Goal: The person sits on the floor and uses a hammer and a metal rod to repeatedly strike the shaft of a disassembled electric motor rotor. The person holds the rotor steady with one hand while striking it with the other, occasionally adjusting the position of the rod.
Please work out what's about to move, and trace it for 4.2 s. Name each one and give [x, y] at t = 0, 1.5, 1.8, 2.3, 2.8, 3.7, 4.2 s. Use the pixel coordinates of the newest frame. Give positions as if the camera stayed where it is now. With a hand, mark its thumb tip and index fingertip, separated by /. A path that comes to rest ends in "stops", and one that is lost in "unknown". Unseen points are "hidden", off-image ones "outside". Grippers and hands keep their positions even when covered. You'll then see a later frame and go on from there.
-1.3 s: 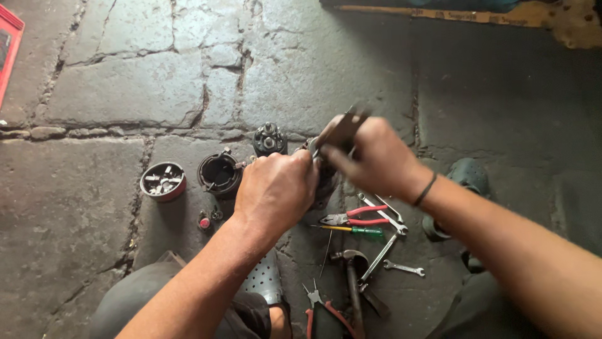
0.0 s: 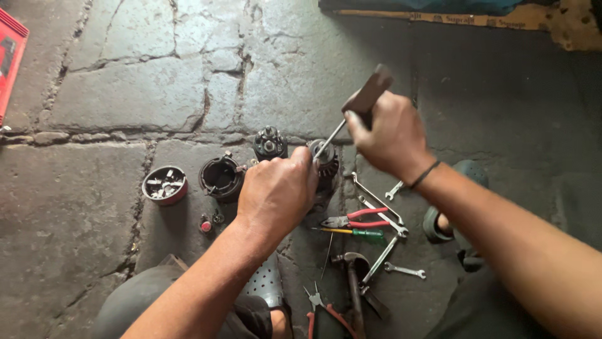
long thin metal rod: [323, 148] [314, 157] [320, 149] [340, 155] [363, 165] [370, 155] [370, 150]
flat metal blade with yellow paint: [368, 94] [327, 160] [339, 139] [399, 131] [412, 134] [436, 116] [441, 113]
left hand: [316, 163]/[301, 168] [313, 165]/[300, 168] [314, 164]/[300, 169] [330, 161]/[343, 181] [348, 164]/[361, 189] [358, 172]/[353, 181] [348, 172]/[345, 179]
right hand: [342, 123]/[343, 121] [328, 152]/[326, 140] [331, 146]/[331, 138] [383, 145]/[369, 143] [383, 149]/[371, 149] [406, 127]/[390, 128] [407, 125]/[392, 124]

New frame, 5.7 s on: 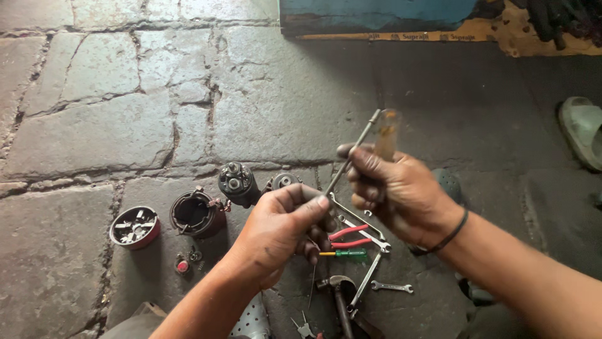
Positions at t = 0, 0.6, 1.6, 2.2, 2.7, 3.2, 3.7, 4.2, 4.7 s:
long thin metal rod: [339, 175] [335, 171] [306, 167] [314, 174] [300, 183] [304, 180] [296, 178] [288, 185] [295, 178]
flat metal blade with yellow paint: [386, 141] [364, 158] [381, 154] [357, 160] [335, 176] [349, 135] [336, 135] [320, 146] [332, 131]
left hand: [324, 198]/[329, 208] [327, 206]/[320, 200] [307, 183]/[310, 197] [323, 198]/[315, 202] [263, 166]/[254, 151] [286, 203]/[277, 198] [290, 196]/[277, 201] [288, 197]/[278, 203] [288, 196]/[277, 207]
right hand: [358, 153]/[344, 157] [343, 167]/[329, 173] [387, 129]/[348, 148] [336, 168]/[332, 179] [330, 187]/[326, 175] [337, 125]/[318, 136] [318, 147]/[312, 139] [307, 163]/[298, 157] [316, 146]/[309, 140]

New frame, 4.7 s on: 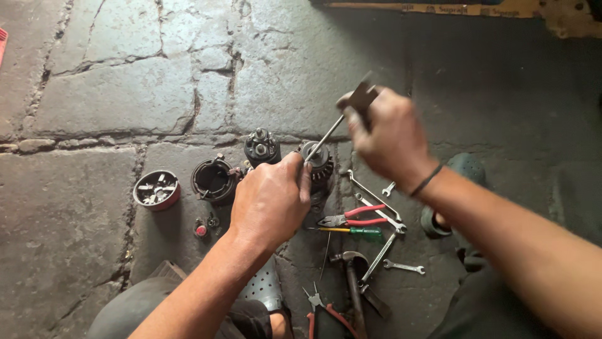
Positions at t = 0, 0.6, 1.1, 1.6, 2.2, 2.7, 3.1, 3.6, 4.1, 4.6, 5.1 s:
long thin metal rod: [317, 148] [307, 156] [314, 146] [312, 147] [314, 149] [314, 147] [311, 149] [307, 154] [315, 147] [316, 149] [307, 160]
flat metal blade with yellow paint: [360, 98] [339, 117] [363, 89] [336, 126] [351, 94] [346, 112] [328, 135] [328, 125] [356, 88] [344, 116] [327, 132]
left hand: [309, 165]/[296, 176] [307, 164]/[294, 175] [308, 164]/[294, 178] [311, 163]/[295, 181] [312, 166]/[294, 163] [309, 164]/[293, 164] [308, 166]/[292, 172] [307, 166]/[292, 178] [308, 172]/[291, 164] [310, 169]/[294, 172] [308, 171]/[293, 181]
right hand: [342, 114]/[334, 108] [325, 135]/[317, 131] [337, 116]/[331, 110] [325, 136]/[325, 127] [334, 119]/[335, 111] [330, 131]/[327, 121] [322, 147]/[316, 137] [318, 147]/[314, 138] [336, 120]/[332, 115] [329, 138]/[329, 130] [318, 155]/[313, 147]

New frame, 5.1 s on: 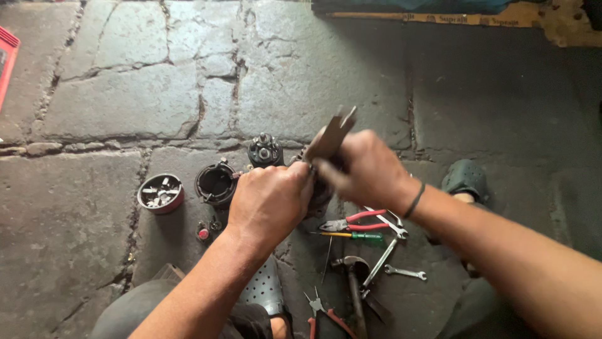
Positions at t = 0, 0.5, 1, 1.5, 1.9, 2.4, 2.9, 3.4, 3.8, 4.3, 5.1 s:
long thin metal rod: [309, 165] [318, 154] [315, 155] [311, 157] [309, 160] [315, 153] [315, 152] [327, 134] [310, 164] [319, 155] [307, 130]
flat metal blade with yellow paint: [329, 137] [361, 96] [337, 129] [328, 139] [330, 139] [355, 95] [344, 118] [322, 154] [325, 150] [361, 92] [387, 105]
left hand: [310, 175]/[295, 185] [313, 179]/[295, 187] [312, 175]/[295, 190] [307, 178]/[293, 167] [305, 172]/[293, 175] [307, 176]/[294, 170] [310, 173]/[295, 186] [307, 177]/[297, 166] [310, 174]/[295, 179] [311, 177]/[295, 181] [305, 154]/[295, 152]
right hand: [320, 160]/[316, 152] [338, 128]/[336, 120] [327, 149]/[330, 141] [323, 153]/[323, 146] [320, 157]/[316, 144] [334, 124]/[333, 122] [330, 138]/[334, 134] [321, 163]/[324, 157] [322, 158]/[320, 148] [339, 128]/[338, 126] [384, 106]/[361, 124]

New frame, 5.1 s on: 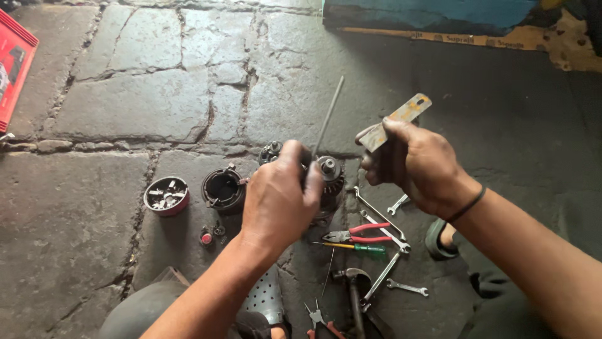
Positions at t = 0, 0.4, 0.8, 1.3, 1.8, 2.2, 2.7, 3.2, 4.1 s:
long thin metal rod: [319, 141] [317, 142] [313, 133] [315, 161] [320, 167] [320, 167] [321, 166] [314, 167] [322, 165]
flat metal blade with yellow paint: [395, 121] [385, 140] [388, 149] [385, 133] [358, 131] [361, 127] [365, 114] [327, 158] [365, 117]
left hand: [316, 165]/[306, 162] [342, 169]/[339, 170] [332, 157]/[332, 163] [313, 172]/[299, 172] [316, 178]/[306, 180] [315, 179]/[308, 181] [316, 179]/[305, 181] [314, 178]/[308, 181] [319, 175]/[310, 184]
right hand: [393, 122]/[370, 138] [375, 144]/[360, 152] [378, 154]/[363, 159] [366, 152]/[360, 144] [341, 148]/[337, 142] [344, 143]/[340, 140] [344, 136]/[343, 130] [328, 163]/[324, 152] [344, 139]/[338, 133]

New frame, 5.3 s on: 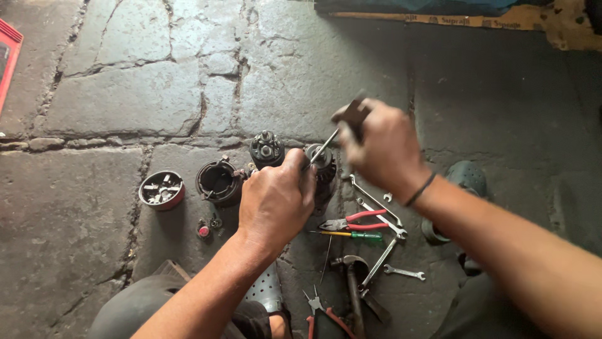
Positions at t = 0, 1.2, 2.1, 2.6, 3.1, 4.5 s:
flat metal blade with yellow paint: [354, 115] [333, 145] [352, 107] [329, 161] [357, 105] [353, 112]
right hand: [337, 130]/[331, 121] [324, 153]/[318, 145] [333, 134]/[336, 132] [326, 158]/[317, 142] [335, 130]/[331, 125] [332, 134]/[326, 128]

